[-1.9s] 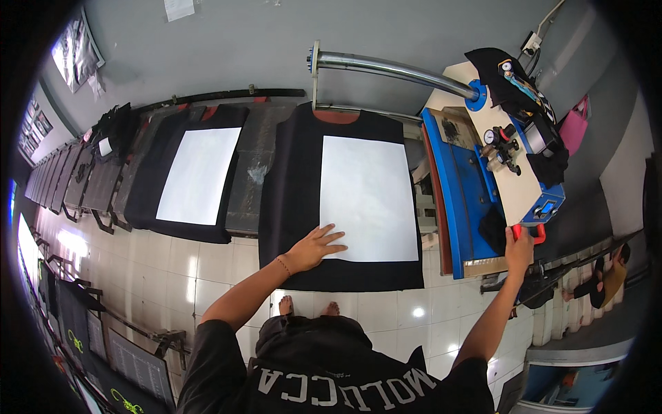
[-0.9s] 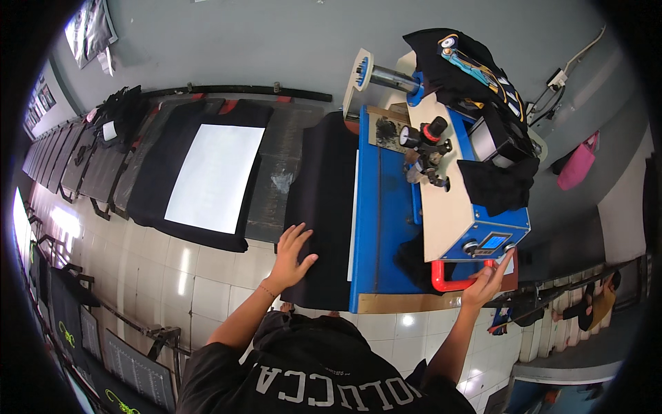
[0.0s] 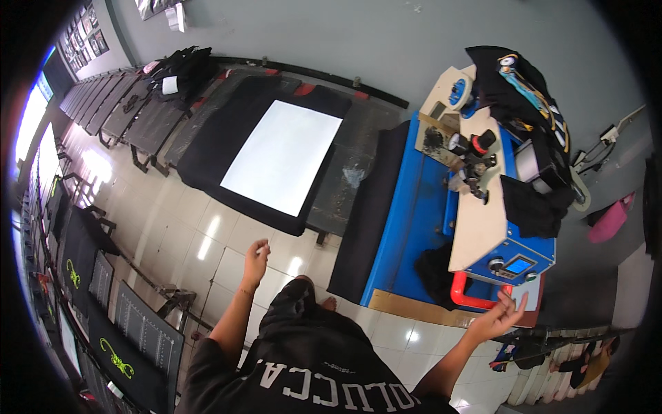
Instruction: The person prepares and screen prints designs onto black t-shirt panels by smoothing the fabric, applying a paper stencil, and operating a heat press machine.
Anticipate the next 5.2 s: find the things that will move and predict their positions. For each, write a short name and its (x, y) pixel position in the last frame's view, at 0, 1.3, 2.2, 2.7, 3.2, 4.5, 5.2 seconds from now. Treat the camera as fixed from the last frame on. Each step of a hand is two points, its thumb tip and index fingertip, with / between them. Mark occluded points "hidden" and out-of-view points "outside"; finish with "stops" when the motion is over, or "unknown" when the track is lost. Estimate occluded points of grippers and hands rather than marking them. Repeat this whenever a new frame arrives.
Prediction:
white paper sheet: (282, 157) (288, 141) (348, 77) (288, 53) (163, 247) hidden hidden
left hand: (269, 245)/(268, 241) (265, 192)/(258, 171) (264, 202)/(265, 182) (239, 111)/(243, 109) (153, 305)/(153, 299) (260, 129)/(263, 116) (290, 123)/(289, 106)
right hand: (508, 304)/(527, 294) (297, 148)/(302, 152) (385, 30)/(386, 31) (263, 83)/(267, 79) (190, 225)/(193, 217) (336, 103)/(345, 95) (322, 97)/(326, 92)

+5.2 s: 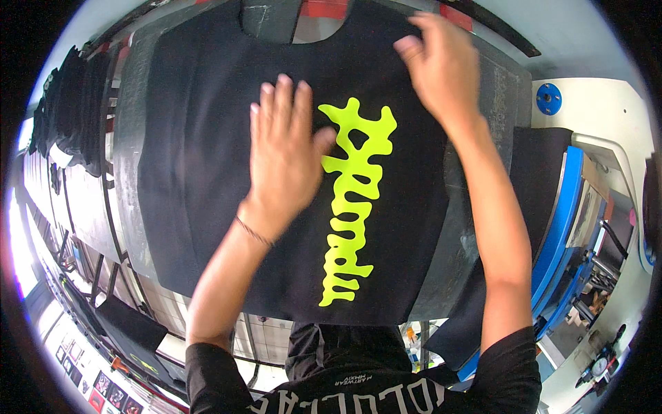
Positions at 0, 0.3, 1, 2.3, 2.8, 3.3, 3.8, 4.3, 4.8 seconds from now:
blue and cream heat press head with red handle: (600, 300) (600, 300) (600, 300) (590, 319) (582, 326) (580, 340) (582, 350) (581, 363) (601, 320)
black t-shirt panel with neon lettering: (538, 197) (538, 197) (538, 197) (538, 197) (538, 197) (538, 197) (538, 197) (480, 271) (510, 303)
left hand: (331, 140)/(311, 91) (393, 323)/(396, 286) (333, 283)/(301, 257) (345, 297)/(311, 283) (333, 288)/(306, 277) (330, 288)/(311, 275) (419, 310)/(415, 296) (420, 317)/(408, 300) (430, 335)/(421, 329)
right hand: (398, 48)/(406, 33) (401, 40)/(418, 13) (377, 285)/(403, 256) (555, 388)/(551, 371) (546, 383)/(542, 371) (547, 387)/(541, 378) (545, 390)/(540, 381) (542, 397)/(540, 383) (576, 357)/(570, 349)

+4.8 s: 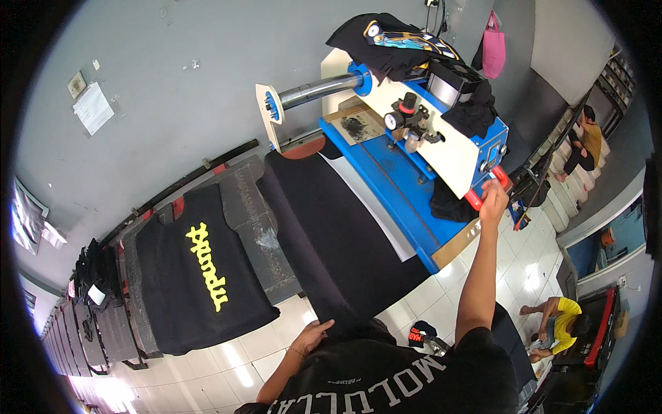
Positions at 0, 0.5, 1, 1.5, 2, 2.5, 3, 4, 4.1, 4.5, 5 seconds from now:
blue and cream heat press head with red handle: (426, 145) (465, 123) stops
white paper sheet: (370, 205) (370, 205) (370, 205) (385, 206) (247, 166) (107, 131) (198, 266) (225, 271) stops
black t-shirt panel with neon lettering: (331, 243) (362, 232) (377, 214) (352, 225) (175, 236) (102, 214) (155, 297) (298, 290) stops
black t-shirt panel with neon lettering: (514, 352) (514, 352) (514, 352) (514, 352) (514, 352) (514, 352) (514, 352) (514, 352) (514, 352) (523, 364) (545, 358)
left hand: (333, 318)/(333, 323) (312, 326)/(317, 322) (304, 336)/(308, 328) (279, 325)/(282, 321) (69, 283)/(72, 272) (44, 272)/(46, 263) (153, 350)/(156, 346) (238, 357)/(240, 357) (270, 350)/(273, 351) (407, 346)/(403, 345) (451, 355)/(443, 363)
right hand: (495, 181)/(484, 190) (495, 169)/(505, 161) (456, 221)/(467, 209) (479, 209)/(474, 200) (251, 76)/(247, 75) (145, 106)/(145, 107) (276, 304)/(280, 306) (348, 328)/(351, 328) (389, 336)/(394, 335) (433, 371)/(438, 367) (450, 371)/(450, 370)

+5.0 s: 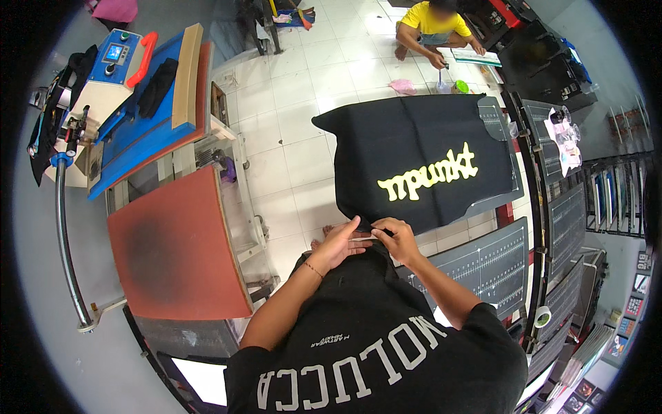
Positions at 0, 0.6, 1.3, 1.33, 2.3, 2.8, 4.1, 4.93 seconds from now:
white paper sheet: (442, 317) (442, 317) (442, 317) (442, 317) (442, 317) (442, 317) (442, 317) outside
black t-shirt panel with neon lettering: (419, 164) (415, 162) (415, 161) (415, 161) (99, 209) (65, 300) (202, 259) (199, 238)
left hand: (356, 219)/(364, 228) (358, 231)/(363, 227) (339, 222)/(338, 189) (343, 221)/(348, 186) (115, 398)/(111, 395) unknown

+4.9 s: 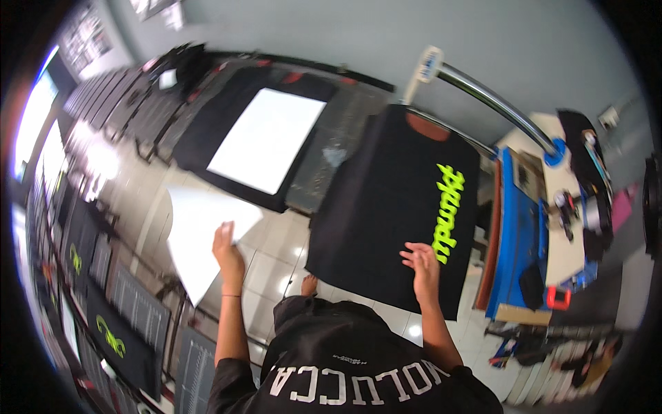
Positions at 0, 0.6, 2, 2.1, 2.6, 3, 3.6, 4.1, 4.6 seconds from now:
blue and cream heat press head with red handle: (559, 230) (559, 230) (558, 247) (557, 246) (552, 235) (553, 231) stops
white paper sheet: (205, 233) (450, 227) (467, 256) (467, 256) hidden hidden hidden hidden hidden
white paper sheet: (267, 139) (267, 139) (267, 139) (267, 139) (267, 139) (267, 139) (267, 139) (383, 145) (395, 127)
left hand: (232, 241)/(229, 222) (381, 237)/(403, 248) (395, 301)/(414, 285) (403, 305)/(420, 288) (421, 300)/(426, 290) (393, 271)/(393, 257) (346, 223)/(343, 221) (352, 222)/(351, 225) (379, 184)/(380, 183)
right hand: (418, 252)/(413, 245) (471, 322)/(471, 314) (561, 329)/(577, 319) (563, 328)/(580, 317) (566, 308)/(579, 296) (565, 303)/(576, 292) (419, 261)/(422, 249) (382, 194)/(386, 197) (424, 123)/(427, 126)

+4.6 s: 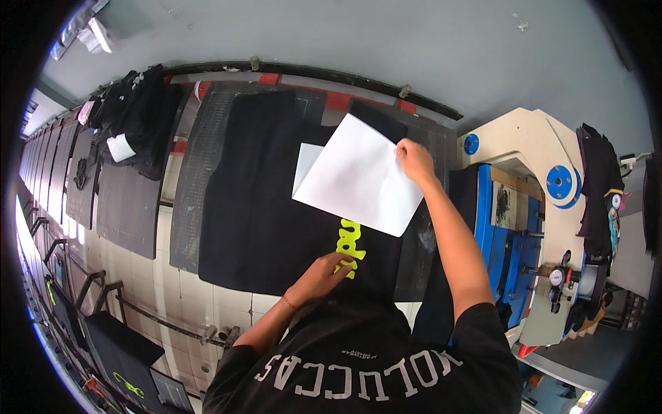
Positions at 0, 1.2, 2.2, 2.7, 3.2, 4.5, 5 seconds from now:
blue and cream heat press head with red handle: (548, 264) (548, 264) (548, 264) (543, 266) (541, 249) (533, 246) (538, 234)
white paper sheet: (360, 176) (361, 190) outside outside stops
left hand: (351, 267)/(352, 260) (315, 249)/(319, 241) outside (259, 392)/(245, 398) (400, 219)/(383, 199) (412, 282)/(405, 260) (399, 294)/(393, 274)
right hand: (396, 148)/(400, 150) (347, 280)/(350, 271) (452, 382)/(446, 372) (547, 354)/(544, 347) (548, 335)/(540, 329) (544, 340)/(539, 332) (547, 329)/(543, 321)

